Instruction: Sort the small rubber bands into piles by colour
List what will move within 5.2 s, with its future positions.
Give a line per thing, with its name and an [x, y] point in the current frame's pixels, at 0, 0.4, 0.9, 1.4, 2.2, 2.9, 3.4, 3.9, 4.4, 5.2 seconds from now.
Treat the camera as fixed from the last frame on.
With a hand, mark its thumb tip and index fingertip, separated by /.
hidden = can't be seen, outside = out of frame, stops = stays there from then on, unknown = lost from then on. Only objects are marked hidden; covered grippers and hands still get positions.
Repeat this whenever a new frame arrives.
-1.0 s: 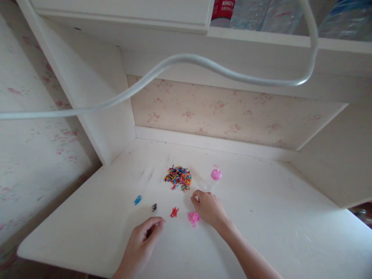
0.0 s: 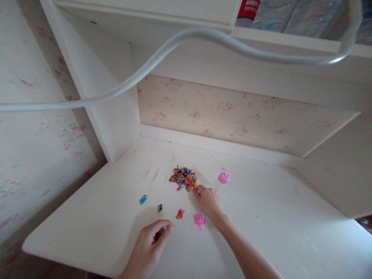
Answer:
yellow rubber band: hidden hidden [193, 187] [198, 187] [197, 188] [221, 210] [226, 218] [232, 226] stops
left hand: [172, 227]/[174, 232] [172, 227]/[173, 236] [172, 228]/[173, 236] [175, 228]/[175, 236] [175, 228]/[175, 238] [184, 211]/[185, 219] [188, 190]/[187, 192] [186, 182]/[186, 182] [187, 188]/[185, 190] [212, 222]/[212, 227]
right hand: [195, 189]/[195, 191] [192, 189]/[192, 190] [196, 186]/[194, 188] [202, 187]/[200, 192] [202, 189]/[199, 195] [225, 214]/[219, 210] unknown

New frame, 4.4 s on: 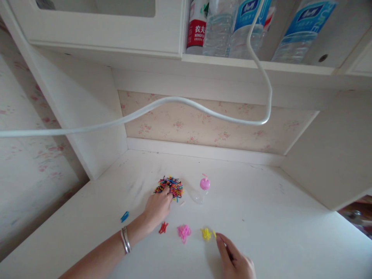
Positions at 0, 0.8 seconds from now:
left hand: [171, 199]/[170, 201] [193, 233]/[194, 238]

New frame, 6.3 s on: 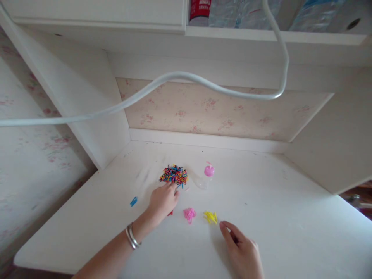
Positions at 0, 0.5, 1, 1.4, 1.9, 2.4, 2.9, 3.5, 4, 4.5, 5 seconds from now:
blue rubber band: hidden [173, 183] [137, 201] [136, 202] [135, 201] [134, 201] [134, 202] [134, 202] hidden hidden hidden
black rubber band: hidden hidden hidden hidden [183, 184] [180, 187] [137, 202] [146, 207] hidden hidden hidden
red rubber band: hidden hidden hidden hidden hidden hidden hidden hidden hidden [169, 186] [171, 207]
left hand: [177, 192]/[176, 191] [170, 187]/[171, 188] [133, 208]/[132, 208] [134, 205]/[131, 202] [132, 206]/[131, 206] [131, 206]/[130, 205] [117, 213]/[120, 210] [119, 212]/[122, 210] [165, 195]/[164, 196] [167, 187]/[167, 188] [168, 204]/[169, 205]
right hand: [222, 225]/[219, 228] [223, 226]/[219, 228] [221, 225]/[220, 226] [192, 204]/[189, 207] [184, 186]/[186, 189] [182, 187]/[183, 193] [139, 202]/[141, 207] [149, 224]/[150, 233] [176, 238]/[176, 249] [176, 243]/[175, 252] [176, 244]/[174, 253]

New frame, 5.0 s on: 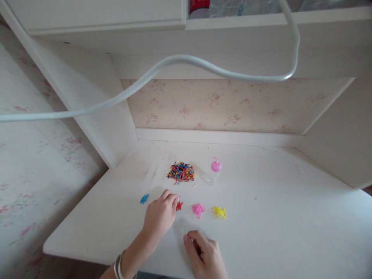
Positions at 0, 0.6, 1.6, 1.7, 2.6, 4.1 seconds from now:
blue rubber band: hidden hidden [180, 177] [180, 180] [179, 206] [143, 198]
left hand: [176, 199]/[177, 201] [170, 216]/[171, 218] unknown
right hand: [186, 237]/[184, 246] [184, 235]/[184, 246] [181, 180]/[182, 185] [182, 179]/[183, 185] [182, 223]/[186, 221] [183, 221]/[183, 208]

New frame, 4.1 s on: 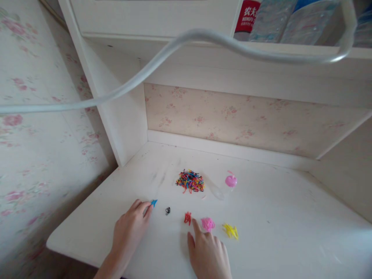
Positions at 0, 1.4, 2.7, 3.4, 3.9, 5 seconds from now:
pale pink rubber band: [203, 198] [207, 200] [205, 215] stops
blue rubber band: hidden hidden hidden [189, 180] [154, 205] [157, 202]
left hand: [150, 207]/[150, 207] [165, 234]/[164, 240] [191, 186]/[189, 184] [189, 180]/[187, 182] [151, 207]/[149, 206] [187, 237]/[188, 241]
right hand: [194, 235]/[193, 221] [213, 205]/[209, 207] [230, 253]/[223, 252] [232, 253]/[224, 252] [227, 252]/[222, 250] [222, 234]/[217, 235]

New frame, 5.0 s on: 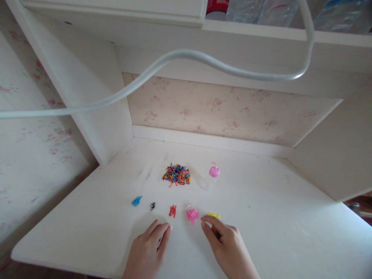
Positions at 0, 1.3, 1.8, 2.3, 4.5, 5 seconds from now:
pink rubber band: hidden [184, 174] [186, 176] [191, 208] [193, 211] hidden
pink rubber band: hidden hidden hidden hidden [185, 169] [197, 213]
right hand: [203, 223]/[199, 225] [184, 180]/[184, 180] [186, 178]/[187, 180] [196, 204]/[193, 212] unknown

